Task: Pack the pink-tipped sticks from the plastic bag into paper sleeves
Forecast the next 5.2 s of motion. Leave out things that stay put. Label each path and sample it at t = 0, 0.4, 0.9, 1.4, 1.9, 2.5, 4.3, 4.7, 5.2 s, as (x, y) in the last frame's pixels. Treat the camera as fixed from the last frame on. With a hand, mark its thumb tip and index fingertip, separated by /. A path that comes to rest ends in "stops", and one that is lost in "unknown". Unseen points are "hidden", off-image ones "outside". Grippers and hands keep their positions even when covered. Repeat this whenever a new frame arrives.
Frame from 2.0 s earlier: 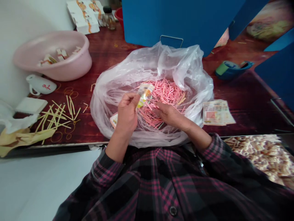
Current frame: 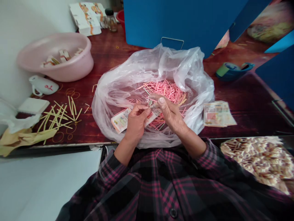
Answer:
printed paper sleeve: (153, 115) (153, 109) (199, 108) (211, 114) stops
printed paper sleeve: (120, 120) (120, 120) (120, 120) (129, 117) (139, 115) (146, 120) (145, 117) (143, 115) (165, 114)
bunch of pink sticks: hidden hidden hidden hidden hidden hidden hidden (168, 94) (158, 101)
left hand: (153, 109)/(146, 110) (154, 109)/(147, 103) (134, 112)/(134, 108) (125, 115)/(126, 115) (135, 112)/(134, 114) (144, 116)/(143, 114) (142, 113)/(143, 116) (140, 111)/(140, 115) (161, 110)/(160, 114)
right hand: (160, 97)/(150, 99) (155, 105)/(155, 100) (200, 100)/(196, 95) (212, 108)/(211, 100) (159, 106)/(158, 113) (147, 114)/(151, 118) (166, 93)/(167, 96) (165, 96)/(165, 96) (152, 111)/(154, 110)

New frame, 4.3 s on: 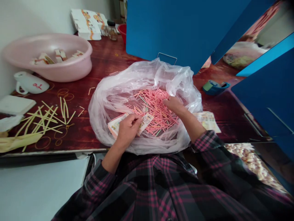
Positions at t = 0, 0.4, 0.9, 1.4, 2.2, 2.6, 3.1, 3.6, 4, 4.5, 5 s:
printed paper sleeve: (145, 123) (144, 121) (165, 120) (148, 110) (163, 112) (155, 112) (150, 118) (154, 118) (157, 119) stops
bunch of pink sticks: hidden (165, 103) (156, 109) (166, 103) (167, 103) (168, 103) (172, 104) (160, 119) (180, 101) (179, 97) (163, 109)
left hand: (141, 119)/(141, 122) (140, 117)/(139, 121) (160, 116)/(158, 121) (142, 108)/(138, 114) (157, 109)/(150, 113) (150, 108)/(143, 113) (147, 114)/(142, 115) (151, 117)/(149, 119) (153, 116)/(146, 117) stops
right hand: (163, 101)/(162, 104) (162, 104)/(163, 104) (151, 118)/(152, 117) (160, 103)/(159, 108) unknown

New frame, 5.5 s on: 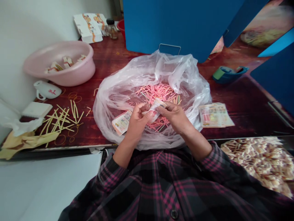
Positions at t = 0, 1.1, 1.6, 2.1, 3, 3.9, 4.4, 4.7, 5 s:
printed paper sleeve: (155, 110) (208, 115) stops
printed paper sleeve: (121, 122) (121, 122) (130, 120) (131, 121) (145, 123) (148, 120) (150, 121) stops
left hand: (154, 112)/(148, 107) (132, 115)/(131, 115) (125, 117)/(126, 117) (127, 114)/(128, 116) (147, 116)/(146, 116) (146, 119)/(147, 122) (146, 120)/(148, 123) stops
right hand: (153, 108)/(154, 109) (207, 111)/(206, 103) (161, 113)/(157, 110) (133, 114)/(134, 114) (146, 111)/(158, 120) (156, 91)/(156, 94) (160, 98)/(163, 105) (158, 105)/(157, 103) (156, 107)/(158, 105)

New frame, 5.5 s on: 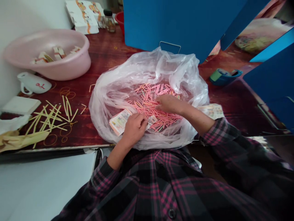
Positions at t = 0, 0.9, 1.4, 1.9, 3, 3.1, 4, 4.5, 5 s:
printed paper sleeve: (151, 122) (149, 121) (148, 122) (154, 105) (157, 97) (158, 97) (168, 100) (168, 105) (163, 105)
bunch of pink sticks: hidden (156, 107) (161, 98) (163, 102) (166, 89) (167, 89) (187, 85) (186, 87) (188, 95)
left hand: (146, 120)/(146, 124) (145, 120)/(146, 123) (144, 119)/(144, 121) (148, 105)/(147, 108) (159, 97)/(149, 102) unknown
right hand: (157, 106)/(155, 105) (158, 109)/(153, 107) (158, 102)/(157, 104) (157, 103)/(153, 104) (159, 94)/(160, 101) unknown

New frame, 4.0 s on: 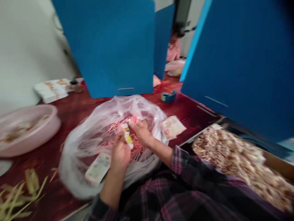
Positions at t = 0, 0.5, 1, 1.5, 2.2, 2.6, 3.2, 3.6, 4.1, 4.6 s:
printed paper sleeve: (127, 135) (128, 138) (125, 140) (124, 139) (126, 142) (127, 143) (126, 145) (125, 143) (130, 139) (157, 133)
bunch of pink sticks: (135, 120) (136, 122) (139, 127) (138, 129) (142, 120) (134, 124) (128, 137) hidden hidden hidden
left hand: (124, 135)/(121, 137) (129, 138)/(125, 142) (123, 141)/(124, 141) (121, 141)/(123, 142) (124, 141)/(123, 144) (127, 140)/(125, 144) (127, 140)/(125, 144) (124, 140)/(121, 142) (131, 141)/(126, 137) (125, 142)/(122, 138)
right hand: (126, 121)/(126, 127) (129, 123)/(128, 128) (133, 129)/(132, 134) (133, 132)/(132, 136) (138, 117)/(134, 121) (133, 122)/(126, 125) (123, 130)/(121, 128) (124, 131)/(117, 130) (129, 136)/(128, 136) (155, 129)/(154, 124)

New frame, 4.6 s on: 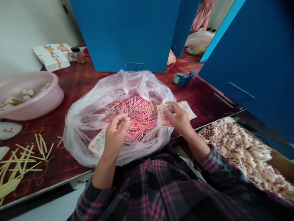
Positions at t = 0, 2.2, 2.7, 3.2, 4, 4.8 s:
printed paper sleeve: (165, 115) (174, 115) stops
printed paper sleeve: (98, 142) (136, 123) (128, 123) (121, 124) (122, 125) (121, 126)
right hand: (163, 111)/(162, 106) (127, 120)/(140, 123) (155, 116)/(154, 115) (153, 116)/(150, 116) (140, 121)/(138, 121) (136, 117)/(136, 119)

